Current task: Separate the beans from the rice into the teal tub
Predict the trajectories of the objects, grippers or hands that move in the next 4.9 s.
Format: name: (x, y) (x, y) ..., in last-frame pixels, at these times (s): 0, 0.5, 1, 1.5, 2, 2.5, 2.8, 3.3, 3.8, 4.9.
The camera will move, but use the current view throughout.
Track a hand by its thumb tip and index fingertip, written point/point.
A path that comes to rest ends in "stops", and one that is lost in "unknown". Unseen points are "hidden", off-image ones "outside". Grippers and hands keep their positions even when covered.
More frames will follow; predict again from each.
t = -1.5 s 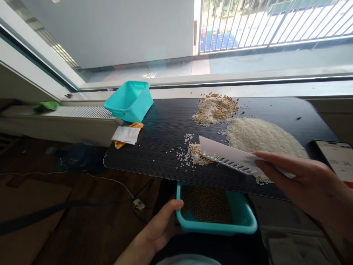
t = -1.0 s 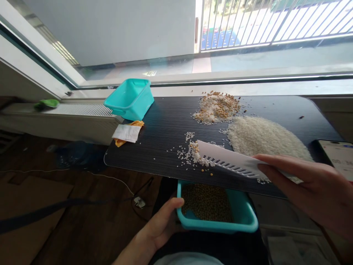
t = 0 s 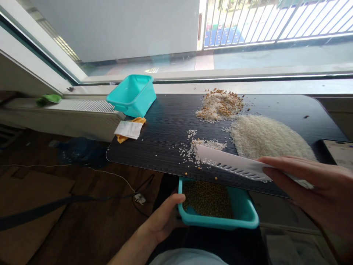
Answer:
white slotted plastic scraper: (234, 163) (234, 172) (208, 179) (229, 142) (219, 147) (221, 152) (219, 158) (222, 162) (225, 161) (219, 160)
teal tub with beans: (217, 205) (217, 204) (204, 199) (212, 202) stops
left hand: (184, 194)/(193, 194) (183, 194)/(192, 194) (173, 193)/(183, 191) (179, 195)/(187, 192) (180, 194)/(187, 193) (180, 194)/(188, 192) (180, 194)/(188, 192) (180, 194)/(189, 192) (180, 194)/(187, 190) (180, 193)/(187, 190)
right hand: (271, 174)/(255, 166) (265, 184)/(250, 175) (241, 185)/(225, 179) (253, 147)/(241, 140) (241, 151)/(231, 146) (245, 154)/(235, 149) (249, 161)/(236, 156) (252, 168)/(240, 163) (251, 167)/(239, 159) (245, 164)/(234, 160)

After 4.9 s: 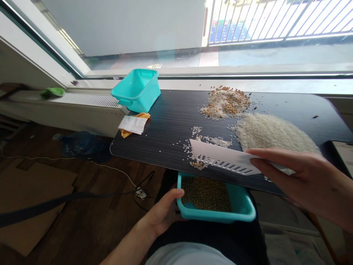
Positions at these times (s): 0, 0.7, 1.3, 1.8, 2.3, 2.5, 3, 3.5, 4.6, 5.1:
white slotted plastic scraper: (226, 158) (223, 161) (220, 166) (211, 167) (254, 152) (251, 153) (258, 167) (257, 184) (252, 146) (236, 149)
teal tub with beans: (215, 198) (215, 198) (214, 198) (213, 198) (214, 198) (218, 201) (222, 203) (223, 204) (222, 201) (221, 202)
left hand: (184, 189)/(191, 186) (182, 189)/(190, 186) (181, 189)/(191, 187) (181, 189)/(189, 185) (182, 190)/(189, 186) (184, 191)/(192, 189) stops
right hand: (254, 161)/(242, 158) (252, 166)/(239, 160) (248, 172)/(236, 166) (238, 170)/(226, 164) (288, 159)/(280, 150) (282, 158)/(269, 153) (297, 179)/(282, 168) (298, 192)/(279, 182) (281, 151)/(271, 150) (261, 150)/(250, 146)

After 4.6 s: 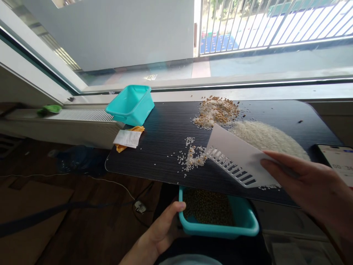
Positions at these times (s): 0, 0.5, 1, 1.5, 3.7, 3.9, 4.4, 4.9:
white slotted plastic scraper: (240, 156) (225, 160) (229, 170) (228, 161) (238, 147) (237, 151) (239, 155) (232, 156)
teal tub with beans: (218, 213) (217, 214) (214, 216) (213, 212) (211, 208) stops
right hand: (265, 162)/(258, 159) (247, 161)/(239, 157) (250, 172)/(241, 165) (247, 164)/(239, 160) (258, 150)/(252, 146) (259, 153)/(252, 150) (258, 153)/(254, 152) (252, 155)/(245, 153)

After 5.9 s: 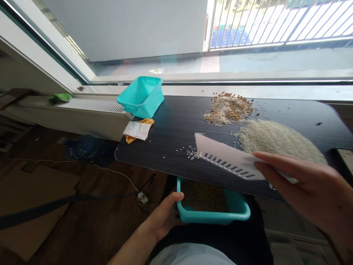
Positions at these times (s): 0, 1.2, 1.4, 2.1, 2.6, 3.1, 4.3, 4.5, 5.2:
white slotted plastic scraper: (229, 157) (223, 149) (224, 150) (232, 160) (225, 148) (215, 153) (171, 150) (194, 148) (282, 149)
teal tub with beans: (212, 201) (213, 202) (214, 202) (214, 203) (214, 203) (210, 200) (197, 197) (197, 198) (212, 208)
left hand: (183, 192)/(188, 192) (184, 193)/(188, 192) (184, 192)/(189, 193) (184, 193)/(189, 193) (183, 194)/(188, 193) (180, 193)/(186, 191) (172, 192)/(177, 189) (170, 192)/(177, 190) (185, 195)/(191, 195)
right hand: (258, 167)/(244, 157) (248, 149)/(238, 145) (247, 151)/(238, 146) (260, 164)/(247, 158) (247, 152)/(237, 146) (239, 156)/(228, 148) (184, 154)/(182, 156) (202, 151)/(206, 148) (301, 151)/(300, 150)

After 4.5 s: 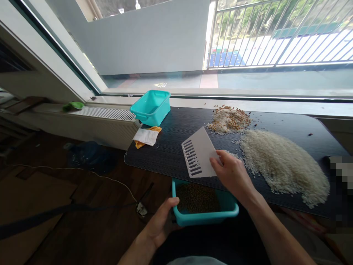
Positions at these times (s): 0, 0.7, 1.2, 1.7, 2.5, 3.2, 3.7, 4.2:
white slotted plastic scraper: (200, 154) (279, 156) (251, 112) (223, 116) (219, 132) (216, 147) (213, 143) (190, 130)
teal tub with beans: (204, 203) (218, 213) (222, 212) (221, 207) (218, 209) (217, 210) (218, 210) (207, 204)
left hand: (178, 196)/(182, 196) (192, 198)/(196, 201) (195, 197)/(203, 203) (193, 193)/(199, 193) (189, 192)/(198, 197) (182, 197)/(193, 197) (183, 196)/(193, 197) (176, 193)/(185, 196)
right hand: (207, 156)/(211, 154) (295, 157)/(295, 157) (261, 117)/(264, 111) (232, 124)/(231, 117) (229, 145)/(227, 136) (235, 157)/(225, 152) (238, 150)/(225, 144) (204, 137)/(199, 129)

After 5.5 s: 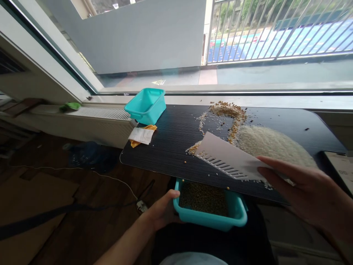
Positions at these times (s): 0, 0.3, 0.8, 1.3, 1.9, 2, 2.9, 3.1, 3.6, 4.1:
white slotted plastic scraper: (227, 158) (216, 175) (190, 179) (218, 147) (209, 157) (209, 158) (199, 175) (223, 168) (217, 162) (219, 165)
teal tub with beans: (210, 205) (212, 207) (199, 200) (205, 203) (206, 203) (206, 203) (190, 197) (198, 202) (209, 205) (209, 205)
left hand: (180, 191)/(189, 195) (181, 192)/(191, 197) (169, 195)/(179, 195) (175, 196)/(184, 194) (177, 195)/(184, 194) (177, 194)/(184, 194) (164, 195)/(171, 195) (171, 196)/(178, 196) (180, 198)/(186, 195) (180, 198)/(187, 196)
right hand: (261, 170)/(247, 159) (249, 185)/(234, 175) (217, 186)/(201, 178) (244, 160)/(232, 149) (235, 167)/(224, 158) (238, 168)/(225, 160) (233, 194)/(213, 177) (253, 180)/(236, 166) (246, 172)/(232, 165) (249, 177)/(235, 166)

